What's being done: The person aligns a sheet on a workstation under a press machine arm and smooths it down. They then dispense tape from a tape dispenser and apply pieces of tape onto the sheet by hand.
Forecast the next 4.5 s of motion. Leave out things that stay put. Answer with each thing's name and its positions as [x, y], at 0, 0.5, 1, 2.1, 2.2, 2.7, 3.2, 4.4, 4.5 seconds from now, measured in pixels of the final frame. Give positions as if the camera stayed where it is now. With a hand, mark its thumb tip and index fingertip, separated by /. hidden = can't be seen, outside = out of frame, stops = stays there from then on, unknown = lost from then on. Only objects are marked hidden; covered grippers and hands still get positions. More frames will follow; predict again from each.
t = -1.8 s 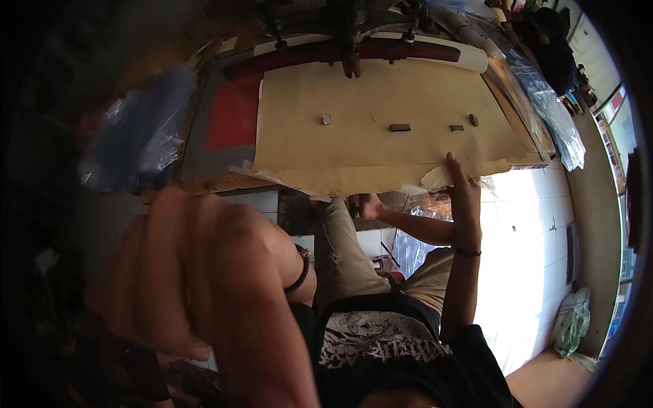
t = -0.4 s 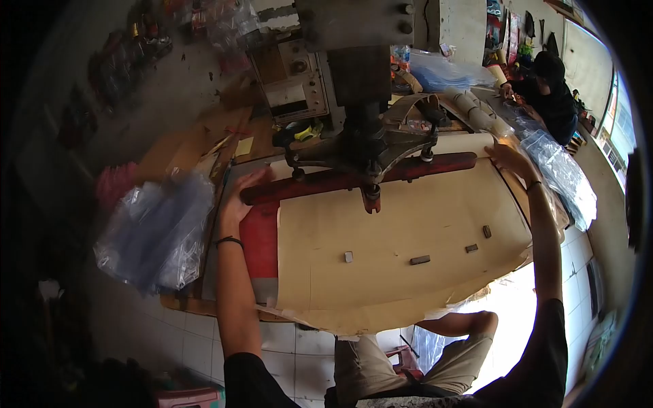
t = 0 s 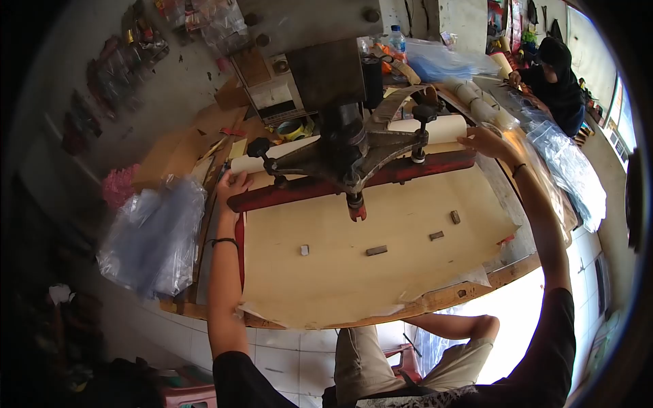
large beige sheet with a rolled end: [367, 237] [357, 237] [362, 229] [359, 228] [358, 228] [358, 222] [357, 223] [358, 228] [358, 228]
left hand: [245, 171]/[243, 166] [249, 173]/[234, 158] [254, 175]/[236, 156] [255, 181]/[233, 158] [253, 183]/[236, 158] [256, 186]/[238, 160] [245, 174]/[235, 164] [246, 200]/[251, 189] [246, 201]/[249, 191]
right hand: [459, 142]/[462, 143] [459, 137]/[458, 132] [466, 132]/[466, 125] [462, 129]/[462, 127] [461, 131]/[461, 129] [459, 135]/[458, 123] [476, 136]/[472, 138] [475, 148]/[470, 145] [476, 149]/[468, 147]

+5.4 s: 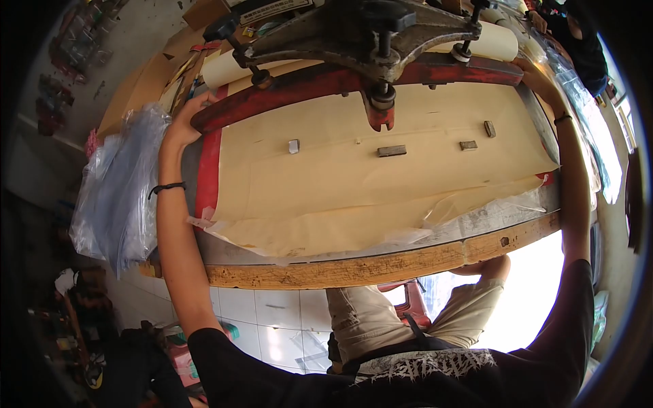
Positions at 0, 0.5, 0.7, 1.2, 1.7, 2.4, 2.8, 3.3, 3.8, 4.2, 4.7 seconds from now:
large beige sheet with a rolled end: [377, 142] [380, 141] [370, 143] [359, 147] [358, 148] [360, 147] [372, 142] [371, 143] [356, 151] stops
left hand: [221, 117]/[219, 108] [221, 116]/[219, 105] [215, 119]/[218, 108] [204, 126]/[214, 113] [200, 127]/[211, 116] [212, 122]/[215, 116] [217, 119]/[219, 116] [215, 119]/[213, 117] [212, 117]/[216, 117] stops
right hand: [510, 71]/[502, 62] [508, 69]/[501, 65] [510, 72]/[499, 62] [508, 76]/[500, 63] [503, 77]/[497, 67] [505, 74]/[497, 63] [507, 74]/[504, 68] [508, 73]/[504, 66] [512, 77]/[509, 72] stops

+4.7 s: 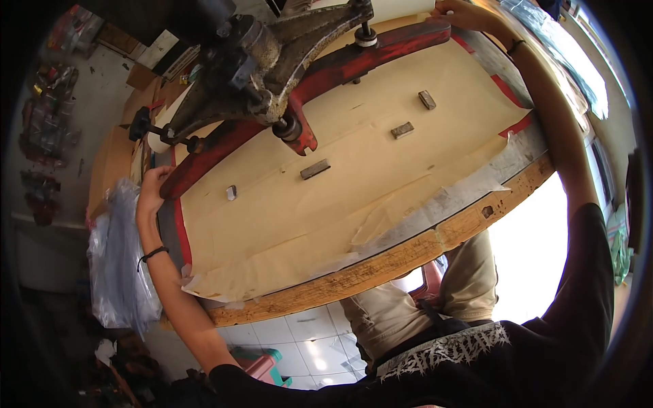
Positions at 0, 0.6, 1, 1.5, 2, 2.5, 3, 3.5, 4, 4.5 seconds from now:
right hand: [433, 19]/[446, 24] [442, 23]/[441, 18] [438, 23]/[442, 21] [431, 28]/[440, 24] [430, 28]/[444, 23] [432, 32]/[440, 29] [422, 13]/[408, 14] [436, 35]/[434, 39] [443, 32]/[446, 40] [445, 33]/[450, 39]

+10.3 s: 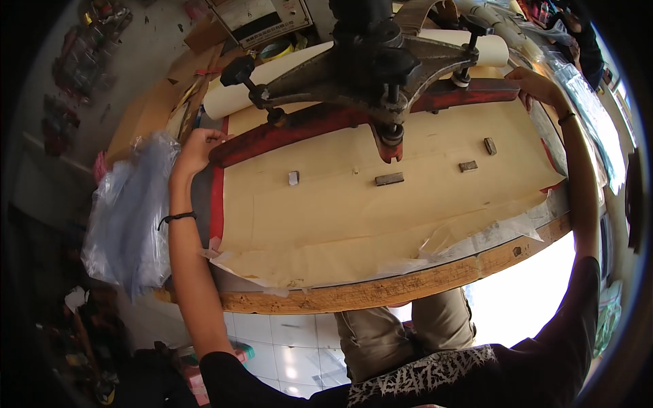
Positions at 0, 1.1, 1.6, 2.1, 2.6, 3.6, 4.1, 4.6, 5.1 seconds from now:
large beige sheet with a rolled end: [375, 169] [384, 159] [389, 151] [376, 155] [366, 148] [381, 162] [383, 166] [384, 169] [379, 169]
left hand: [228, 141]/[229, 142] [228, 141]/[229, 134] [229, 138]/[229, 130] [230, 140]/[229, 132] [222, 143]/[228, 139] [392, 253]/[387, 229] [405, 269]/[393, 232] [407, 283]/[397, 232] [408, 304]/[398, 232]
right hand: [506, 80]/[504, 83] [511, 86]/[507, 79] [506, 87]/[510, 81] [510, 92]/[514, 90] [512, 94]/[514, 95] [499, 224]/[493, 211] [496, 250]/[497, 213] [484, 274]/[488, 235] [466, 301]/[463, 285]

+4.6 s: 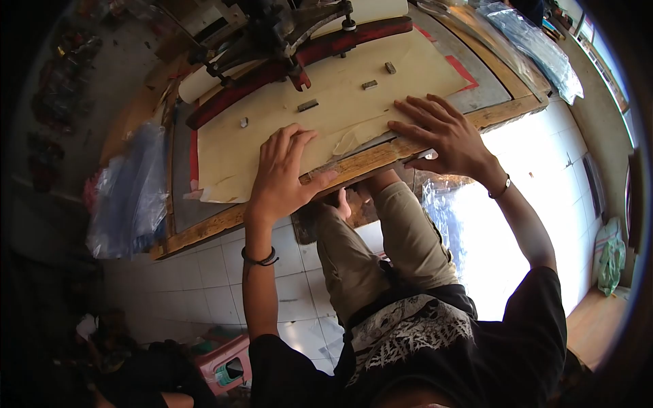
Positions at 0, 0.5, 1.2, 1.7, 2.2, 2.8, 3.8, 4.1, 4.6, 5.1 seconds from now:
left hand: [333, 174]/[313, 133] [339, 191]/[312, 132] [336, 191]/[324, 172] [335, 195]/[319, 175] [297, 201]/[259, 170] [268, 203]/[248, 188] [227, 196]/[194, 183] [217, 207]/[198, 191] [199, 209]/[196, 192] [201, 201]/[200, 194]
right hand: [408, 163]/[392, 123] [391, 180]/[378, 162] [352, 186]/[333, 175] [347, 190]/[332, 167] [347, 189]/[327, 170] stops

